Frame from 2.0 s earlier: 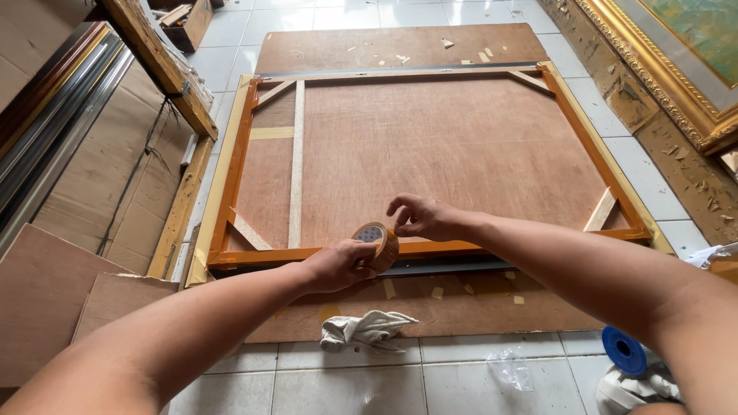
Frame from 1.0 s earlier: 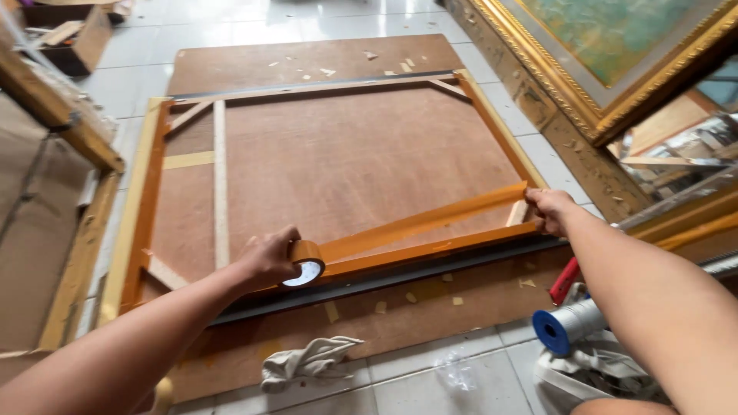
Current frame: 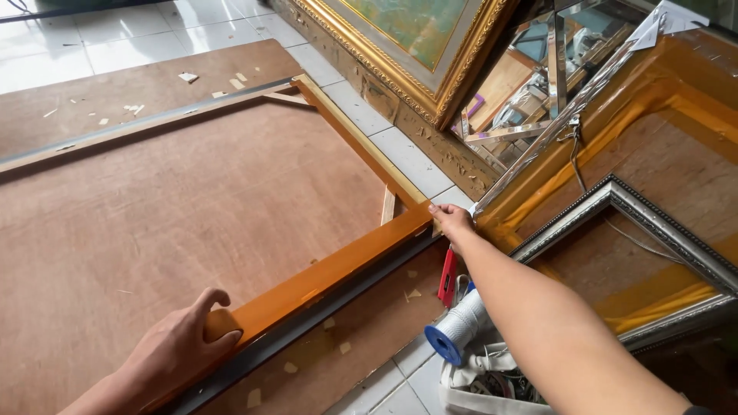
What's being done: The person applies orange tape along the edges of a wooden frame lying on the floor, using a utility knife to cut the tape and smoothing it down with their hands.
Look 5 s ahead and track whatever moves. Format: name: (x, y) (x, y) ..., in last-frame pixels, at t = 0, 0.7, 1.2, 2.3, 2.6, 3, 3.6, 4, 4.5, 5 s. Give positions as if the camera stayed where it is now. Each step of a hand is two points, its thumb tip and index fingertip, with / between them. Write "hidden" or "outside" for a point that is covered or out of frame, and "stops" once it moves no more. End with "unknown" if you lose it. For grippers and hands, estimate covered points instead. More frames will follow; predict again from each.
orange-brown tape roll: (219, 327) (217, 327) (217, 328) outside outside outside outside outside outside outside
left hand: (239, 336)/(227, 311) (236, 335)/(222, 320) (234, 335)/(219, 322) outside/(30, 404) outside outside outside outside outside outside
right hand: (429, 206)/(432, 212) (421, 211)/(426, 215) (420, 212)/(425, 215) (355, 230)/(357, 225) (143, 379)/(142, 373) outside outside outside outside outside

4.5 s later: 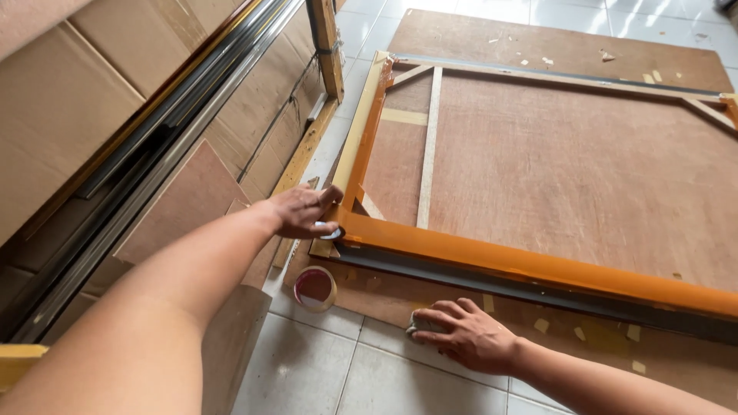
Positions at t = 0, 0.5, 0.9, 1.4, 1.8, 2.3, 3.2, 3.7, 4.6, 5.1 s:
white cloth rag: (427, 325) (427, 326) (418, 325) (406, 295) (422, 265) (413, 249) (359, 233) (451, 253) (407, 247) (594, 284)
left hand: (338, 229)/(326, 215) (327, 235)/(319, 205) (329, 234)/(331, 213) (332, 235)/(336, 218) (332, 236)/(337, 218) (337, 236)/(343, 219) (336, 248)/(342, 215) (395, 282)/(416, 247) (365, 282)/(392, 248) (453, 298)/(488, 259)
right hand: (437, 349)/(411, 335) (437, 346)/(413, 337) (442, 340)/(410, 333) (430, 305)/(399, 298) (430, 284)/(412, 268) (413, 285)/(398, 251) (354, 271)/(341, 232) (455, 295)/(438, 252) (424, 287)/(401, 246) (629, 325)/(596, 283)

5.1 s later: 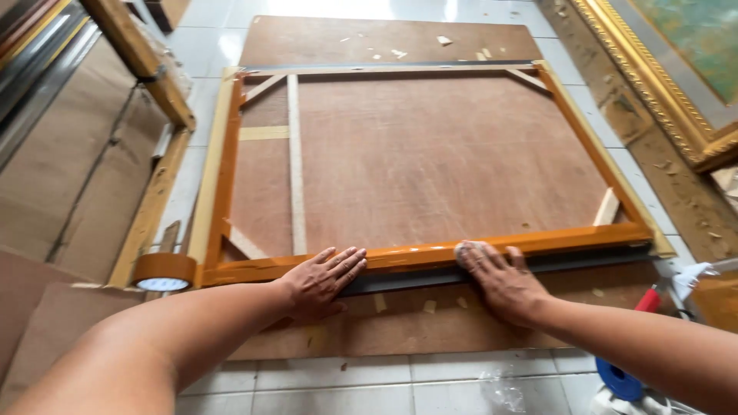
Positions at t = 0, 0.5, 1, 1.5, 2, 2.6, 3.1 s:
white cloth rag: (470, 252) (484, 267) (574, 245) (559, 260) (623, 237) (646, 229) (612, 243)
left hand: (342, 310)/(364, 262) (393, 313)/(413, 265) (461, 298)/(478, 259) (485, 293)/(515, 252) (497, 287)/(517, 252) (527, 282)/(546, 244) (510, 289)/(526, 252)
right hand: (494, 285)/(463, 255) (466, 281)/(446, 255) (584, 272)/(569, 236) (540, 265)/(533, 239) (621, 258)/(607, 223) (650, 259)/(640, 220) (603, 261)/(608, 236)

